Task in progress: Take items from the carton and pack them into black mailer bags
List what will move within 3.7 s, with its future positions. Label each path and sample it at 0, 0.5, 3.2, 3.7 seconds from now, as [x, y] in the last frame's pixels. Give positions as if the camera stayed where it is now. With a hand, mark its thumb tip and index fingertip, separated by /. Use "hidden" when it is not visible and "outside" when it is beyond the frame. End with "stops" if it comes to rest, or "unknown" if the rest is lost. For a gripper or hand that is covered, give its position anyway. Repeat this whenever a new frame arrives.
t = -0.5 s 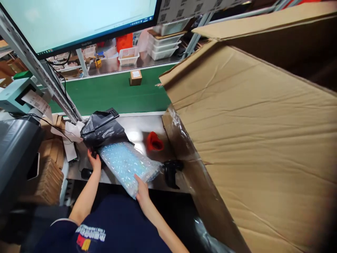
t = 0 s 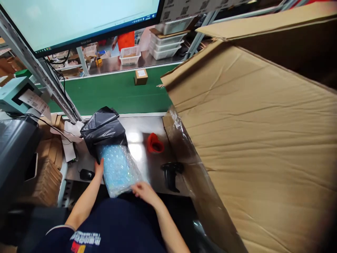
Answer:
black mailer bag: [107, 130] [111, 130] [126, 153] [127, 157]
right hand: [130, 181]/[132, 187] [136, 151]/[134, 147] [159, 183]/[159, 177] [113, 190]/[112, 191]

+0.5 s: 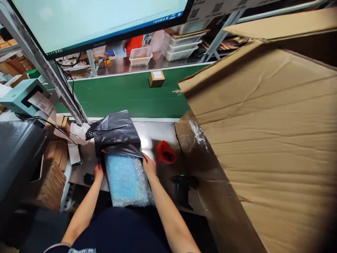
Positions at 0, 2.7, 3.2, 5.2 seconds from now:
black mailer bag: [117, 135] [132, 160] [133, 165] [131, 164]
left hand: [101, 165]/[102, 164] [102, 186]/[104, 179] [102, 200]/[101, 200] [101, 202]/[97, 203]
right hand: [144, 160]/[141, 155] [168, 199]/[168, 191] [118, 201]/[116, 201] unknown

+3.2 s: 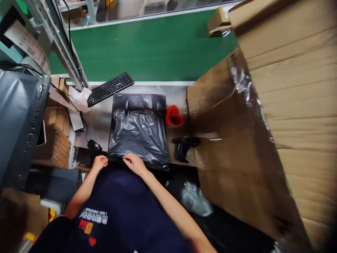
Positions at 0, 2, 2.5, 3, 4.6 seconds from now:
black mailer bag: [138, 129] [137, 128] [136, 127] [137, 128] [137, 119]
left hand: [109, 159]/[108, 159] [108, 161]/[105, 161] [100, 159]/[100, 150] [106, 152]/[116, 146] [110, 122]/[112, 126]

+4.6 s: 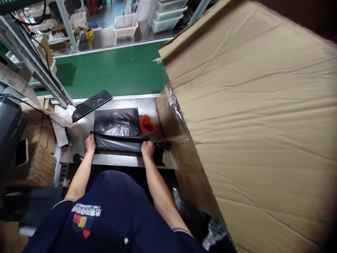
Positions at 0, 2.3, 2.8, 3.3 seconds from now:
white shipping label: hidden [35, 84] [118, 134] [119, 127]
left hand: [92, 134]/[95, 138] [55, 95]/[57, 95] [115, 126]/[113, 128] [118, 121]/[120, 117]
right hand: [145, 141]/[143, 142] [138, 142]/[139, 136] [123, 136]/[124, 138] [124, 130]/[128, 129]

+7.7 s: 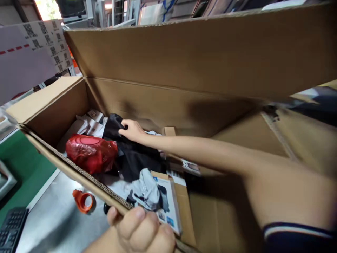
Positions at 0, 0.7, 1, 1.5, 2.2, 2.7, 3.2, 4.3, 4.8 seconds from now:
black fabric dust bag: [132, 151] outside hidden outside outside outside outside outside hidden
left hand: outside/[163, 234] outside/[60, 229] outside outside outside outside outside unknown

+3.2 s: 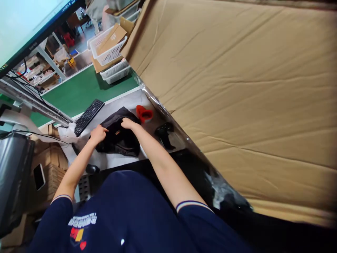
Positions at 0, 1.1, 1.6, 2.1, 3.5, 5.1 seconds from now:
black fabric dust bag: [118, 134] [104, 133] [95, 131] [108, 142] [122, 151] [122, 151]
brown leather handbag: hidden hidden [95, 118] [103, 107] [114, 130] [117, 127]
right hand: [122, 124]/[119, 122] [104, 125]/[104, 122] [99, 118]/[101, 115] [128, 106]/[133, 107] [134, 95]/[137, 96] [123, 119]/[124, 117]

